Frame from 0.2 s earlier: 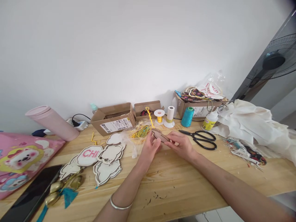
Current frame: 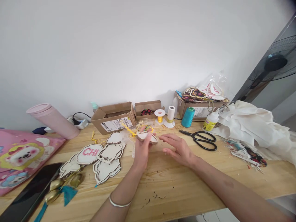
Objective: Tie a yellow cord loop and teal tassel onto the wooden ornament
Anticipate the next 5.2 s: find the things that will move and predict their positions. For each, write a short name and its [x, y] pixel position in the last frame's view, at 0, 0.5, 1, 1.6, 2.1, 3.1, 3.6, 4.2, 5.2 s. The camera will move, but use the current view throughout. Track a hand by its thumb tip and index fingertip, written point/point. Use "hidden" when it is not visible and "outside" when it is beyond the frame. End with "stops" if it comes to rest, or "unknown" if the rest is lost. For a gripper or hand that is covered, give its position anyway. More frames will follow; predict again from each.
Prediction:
pouch-shaped wooden ornament with yellow cord: [147, 137] [141, 135] [141, 138] [151, 156] [153, 163] [153, 151] [155, 156] [167, 162] [160, 158]
left hand: [148, 131]/[143, 124] [132, 130]/[144, 124] [134, 130]/[149, 127] [153, 137]/[159, 139] [150, 135]/[160, 140] [142, 131]/[156, 128] [145, 131]/[156, 129] [148, 123]/[146, 115] [167, 172]/[170, 150]
right hand: [161, 156]/[156, 139] [185, 125]/[186, 132] [193, 124]/[192, 121] [162, 142]/[158, 142] [159, 148]/[155, 141] [156, 158]/[155, 149] [159, 151]/[156, 140] [168, 147]/[169, 148] [171, 138]/[167, 134]

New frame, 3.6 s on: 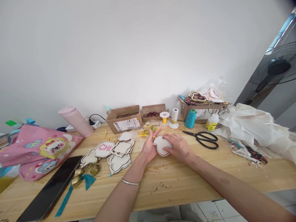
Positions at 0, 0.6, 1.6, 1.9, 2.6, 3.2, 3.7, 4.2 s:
pouch-shaped wooden ornament with yellow cord: [162, 146] [172, 152] [166, 149] stops
teal thread cone: [191, 118] [191, 118] [191, 118] [191, 118] [218, 92] [183, 125] [221, 149] [201, 186]
left hand: [152, 129]/[162, 128] [155, 121]/[153, 115] [172, 165]/[175, 147] [164, 160]/[172, 145] [162, 155]/[169, 144] [186, 141]/[186, 137] [118, 203]/[118, 204] [192, 203]/[200, 199]
right hand: [165, 147]/[162, 138] [173, 144]/[173, 145] [175, 136]/[171, 133] [192, 118]/[197, 113] [215, 98]/[229, 80] [184, 122]/[185, 115] [227, 143]/[225, 139] [217, 181]/[198, 163]

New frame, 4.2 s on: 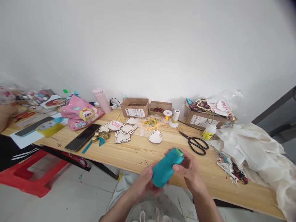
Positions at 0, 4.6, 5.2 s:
teal thread cone: [166, 167] [189, 127] [189, 127]
left hand: [153, 169]/[163, 175] [139, 142]/[140, 143] [138, 121]/[138, 128]
right hand: [176, 166]/[171, 153] [202, 157]/[200, 154] [190, 151]/[186, 151]

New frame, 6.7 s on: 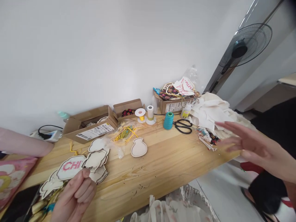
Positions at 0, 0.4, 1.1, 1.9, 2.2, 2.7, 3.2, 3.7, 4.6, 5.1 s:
left hand: [86, 175]/[87, 177] [119, 166]/[123, 172] [128, 163]/[132, 168] [136, 148]/[140, 153] [134, 147]/[137, 153] [125, 146]/[129, 150] [122, 144]/[133, 141] [120, 141]/[133, 136] [121, 139]/[134, 135] [105, 142]/[119, 130]
right hand: [233, 148]/[223, 127] [209, 130]/[174, 118] [170, 142]/[167, 134] [141, 142]/[137, 133] [135, 149]/[134, 151] [142, 138]/[143, 141] [139, 148]/[139, 149] [135, 155]/[133, 156] [139, 142]/[135, 141] [124, 166]/[130, 171]

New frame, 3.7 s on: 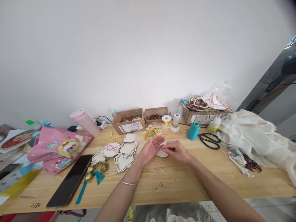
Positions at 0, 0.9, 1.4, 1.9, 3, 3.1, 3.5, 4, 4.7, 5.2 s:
left hand: [152, 136]/[161, 135] [152, 135]/[162, 135] [140, 134]/[151, 128] [144, 134]/[154, 130] [144, 134]/[146, 135] [155, 142]/[156, 140] [160, 143]/[160, 147] [152, 139]/[155, 141] [158, 141]/[160, 143] [157, 144]/[158, 139]
right hand: [163, 150]/[160, 151] [166, 141]/[163, 140] [152, 158]/[155, 164] [160, 148]/[157, 161] [169, 138]/[167, 142] [166, 140]/[164, 144] [162, 143]/[160, 145] [167, 138]/[164, 141] [163, 142]/[160, 142] [165, 141]/[163, 144]

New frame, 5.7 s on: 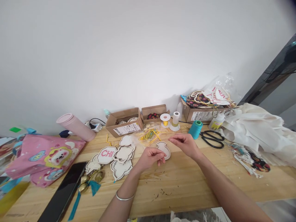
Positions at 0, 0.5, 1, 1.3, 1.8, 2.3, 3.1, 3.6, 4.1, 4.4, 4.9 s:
left hand: [164, 153]/[165, 157] [154, 151]/[154, 155] [135, 137]/[151, 133] [147, 142]/[171, 150] [160, 153]/[173, 156] [137, 138]/[146, 131] [149, 140]/[158, 154] [144, 143]/[155, 161] [135, 137]/[143, 137] [148, 140]/[160, 146] [149, 143]/[169, 165]
right hand: [170, 139]/[168, 141] [179, 133]/[176, 133] [161, 162]/[159, 166] [154, 144]/[153, 147] [152, 137]/[151, 138] [155, 159]/[157, 161] [154, 150]/[156, 151] [152, 150]/[154, 152] [156, 162]/[158, 164] [155, 157]/[157, 159] [151, 148]/[152, 149]

